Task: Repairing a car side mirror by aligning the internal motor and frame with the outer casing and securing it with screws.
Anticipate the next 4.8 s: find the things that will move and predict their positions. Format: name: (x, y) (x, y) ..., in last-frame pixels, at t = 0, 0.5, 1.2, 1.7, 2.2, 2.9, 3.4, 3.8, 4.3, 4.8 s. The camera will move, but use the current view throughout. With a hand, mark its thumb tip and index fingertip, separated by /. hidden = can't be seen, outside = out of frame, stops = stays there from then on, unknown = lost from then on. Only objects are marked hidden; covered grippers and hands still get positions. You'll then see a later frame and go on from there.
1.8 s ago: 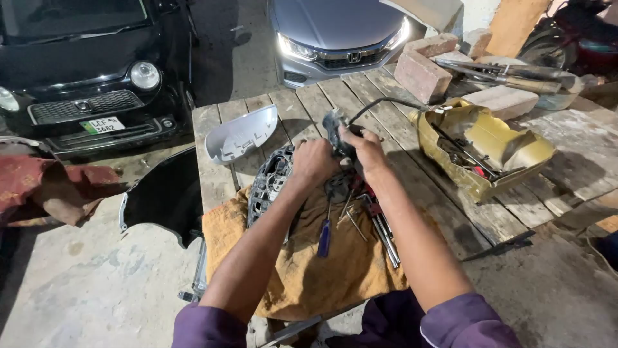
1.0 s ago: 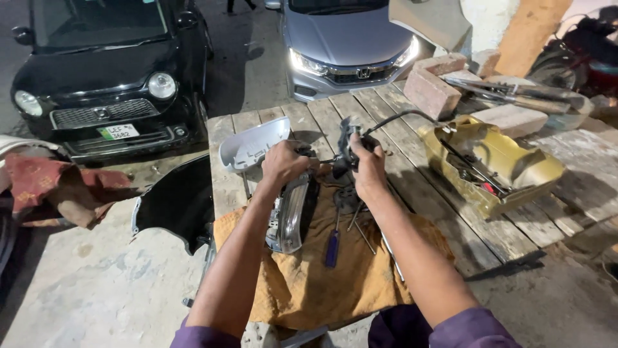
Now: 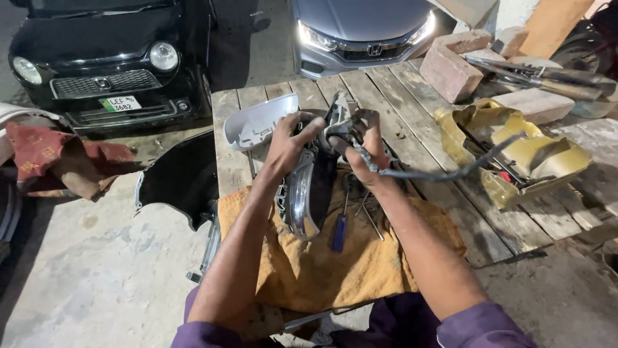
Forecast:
black side mirror housing with indicator strip: (306, 184) (303, 183) (317, 184) (313, 182) (333, 186) (331, 173) (331, 175) (337, 178) (349, 184) (346, 187)
mirror mounting base with cable: (342, 124) (326, 119) (342, 115) (347, 117) (356, 116) (373, 117) (371, 118) (362, 121) (387, 135) (385, 141)
left hand: (321, 124)/(316, 117) (308, 131)/(307, 114) (333, 124)/(341, 112) (334, 121)/(350, 134) (340, 115)/(338, 125) (333, 141)/(332, 108) (348, 159)/(334, 112) (359, 152)/(340, 116) (372, 162)/(364, 131) (372, 169)/(360, 135)
right hand: (325, 139)/(353, 107) (314, 133)/(336, 95) (342, 139)/(359, 109) (345, 138)/(363, 113) (347, 134)/(363, 108) (377, 130)/(384, 116) (363, 128)/(372, 116) (362, 129)/(368, 108) (384, 149)/(392, 124) (379, 156)/(391, 129)

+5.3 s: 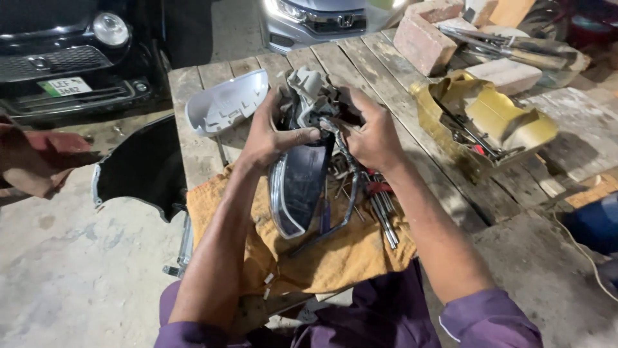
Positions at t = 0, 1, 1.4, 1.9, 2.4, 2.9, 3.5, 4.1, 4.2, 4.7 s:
black side mirror housing with indicator strip: (300, 174) (291, 183) (293, 179) (297, 179) (301, 168) (295, 172) (295, 163) (295, 170) (295, 171) (295, 163)
mirror mounting base with cable: (314, 99) (311, 108) (318, 107) (322, 107) (321, 117) (316, 110) (303, 99) (300, 97) (301, 98) (306, 97)
left hand: (315, 134)/(296, 97) (294, 118)/(294, 98) (296, 108)/(297, 91) (316, 148)/(311, 105) (325, 149)/(315, 85) (312, 148)/(307, 97) (308, 146)/(285, 78) (304, 139)/(288, 91) (307, 141)/(293, 94) (314, 143)/(297, 82)
right hand: (324, 114)/(325, 87) (333, 130)/(340, 98) (313, 130)/(331, 87) (307, 137)/(333, 91) (320, 138)/(334, 91) (321, 159)/(331, 104) (321, 105)/(324, 90) (316, 101)/(313, 87) (324, 102)/(315, 90) (326, 103)/(324, 94)

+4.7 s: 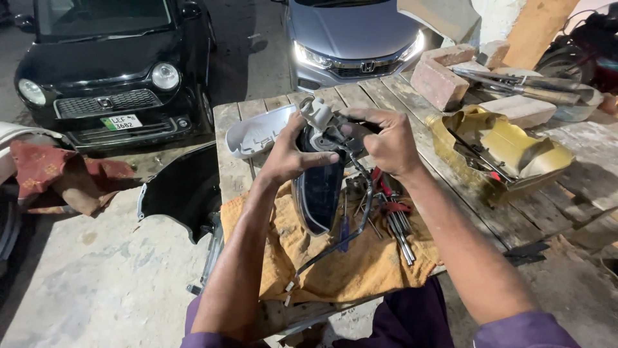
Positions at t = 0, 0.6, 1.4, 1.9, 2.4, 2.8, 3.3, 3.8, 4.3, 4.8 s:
black side mirror housing with indicator strip: (318, 180) (321, 182) (325, 183) (323, 186) (326, 182) (330, 183) (335, 186) stops
mirror mounting base with cable: (328, 124) (341, 124) (351, 123) (333, 133) (357, 122) (365, 127) (374, 128) (374, 121) (366, 133) (379, 120)
left hand: (334, 163)/(321, 113) (344, 168)/(325, 124) (353, 171)/(334, 117) (351, 174)/(331, 123) (355, 170)/(335, 117) (355, 167)/(334, 117) (360, 166)/(342, 118) (366, 171)/(344, 115) (364, 164)/(344, 114) (367, 166)/(345, 116)
right hand: (345, 128)/(343, 121) (342, 130)/(347, 115) (361, 133)/(360, 120) (344, 130)/(335, 117) (357, 126)/(363, 117) (374, 142)/(373, 132) (385, 153)/(379, 135) (386, 138)/(390, 129) (361, 131)/(360, 118) (389, 143)/(386, 131)

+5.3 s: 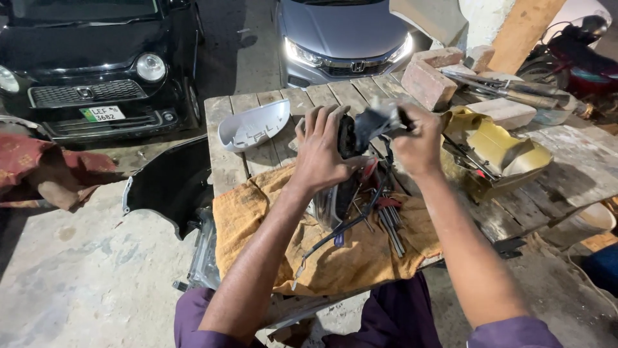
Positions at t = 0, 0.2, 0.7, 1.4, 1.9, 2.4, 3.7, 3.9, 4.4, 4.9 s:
black side mirror housing with indicator strip: (335, 179) (334, 178) (328, 178) (319, 179) (319, 180) (319, 179) (320, 182) (319, 182) (317, 178) (320, 175)
mirror mounting base with cable: (379, 121) (366, 127) (350, 130) (325, 127) (327, 130) (324, 127) (324, 131) (320, 131) (326, 123) (360, 120)
left hand: (370, 165)/(347, 110) (367, 161)/(347, 111) (351, 153)/(339, 115) (335, 152)/(325, 124) (329, 156)/(318, 130) (332, 149)/(315, 116) (328, 155)/(318, 122) (335, 157)/(327, 129) (338, 159)/(302, 107) (343, 162)/(327, 114)
right hand: (388, 113)/(381, 112) (375, 126)/(368, 112) (358, 127)/(348, 108) (340, 148)/(344, 126) (334, 147)/(348, 116) (338, 150)/(345, 123) (345, 140)/(333, 110) (348, 135)/(335, 112) (334, 129)/(333, 106) (352, 132)/(353, 131)

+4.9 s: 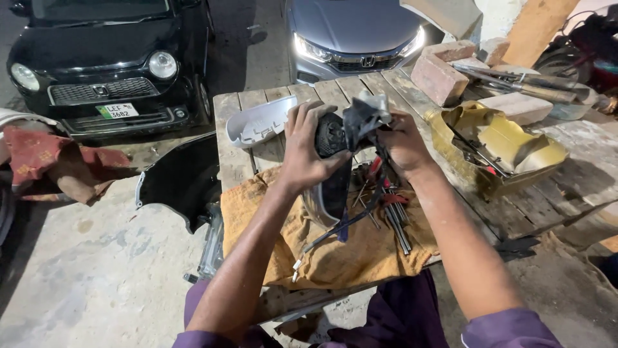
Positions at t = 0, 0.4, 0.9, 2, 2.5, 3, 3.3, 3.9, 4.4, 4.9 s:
mirror mounting base with cable: (367, 116) (382, 123) (383, 131) (385, 124) (385, 123) (378, 126) (375, 125) (377, 131) (383, 128) (386, 128)
left hand: (349, 158)/(333, 111) (359, 161)/(339, 111) (357, 161)/(338, 112) (354, 160)/(339, 111) (357, 162)/(342, 110) (357, 164)/(338, 105) (358, 157)/(340, 111) (360, 156)/(347, 114) (364, 155)/(353, 117) (365, 165)/(350, 125)
right hand: (358, 129)/(360, 127) (359, 131)/(361, 127) (348, 136)/(351, 132) (358, 132)/(363, 124) (368, 123)/(376, 113) (367, 127)/(374, 116) (361, 126)/(372, 120) (393, 152)/(381, 113) (371, 145)/(374, 139) (369, 136)/(374, 123)

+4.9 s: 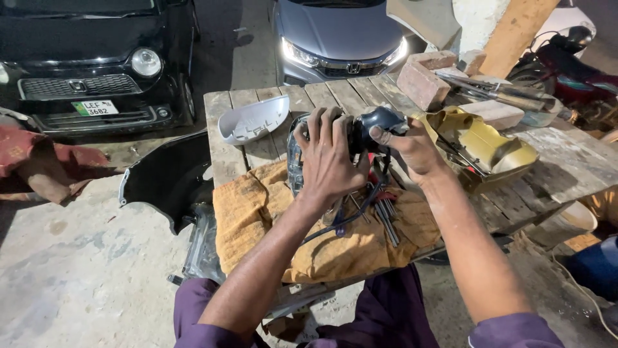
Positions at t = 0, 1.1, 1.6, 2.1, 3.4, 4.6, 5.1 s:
black side mirror housing with indicator strip: (322, 166) (320, 168) (320, 166) (315, 170) (315, 175) (310, 172) (310, 169)
mirror mounting base with cable: (382, 124) (376, 126) (369, 122) (331, 116) (326, 122) (319, 116) (320, 115)
pliers: hidden hidden hidden hidden (378, 165) (394, 164) (401, 160)
left hand: (361, 158)/(349, 120) (357, 158)/(347, 121) (352, 152)/(341, 119) (325, 135)/(312, 106) (317, 146)/(312, 111) (314, 138)/(310, 103) (311, 136)/(306, 99)
right hand: (366, 130)/(371, 119) (349, 140)/(358, 123) (345, 140)/(356, 128) (340, 139)/(336, 128) (389, 109)/(387, 111) (394, 167)/(392, 162) (382, 182)/(399, 180)

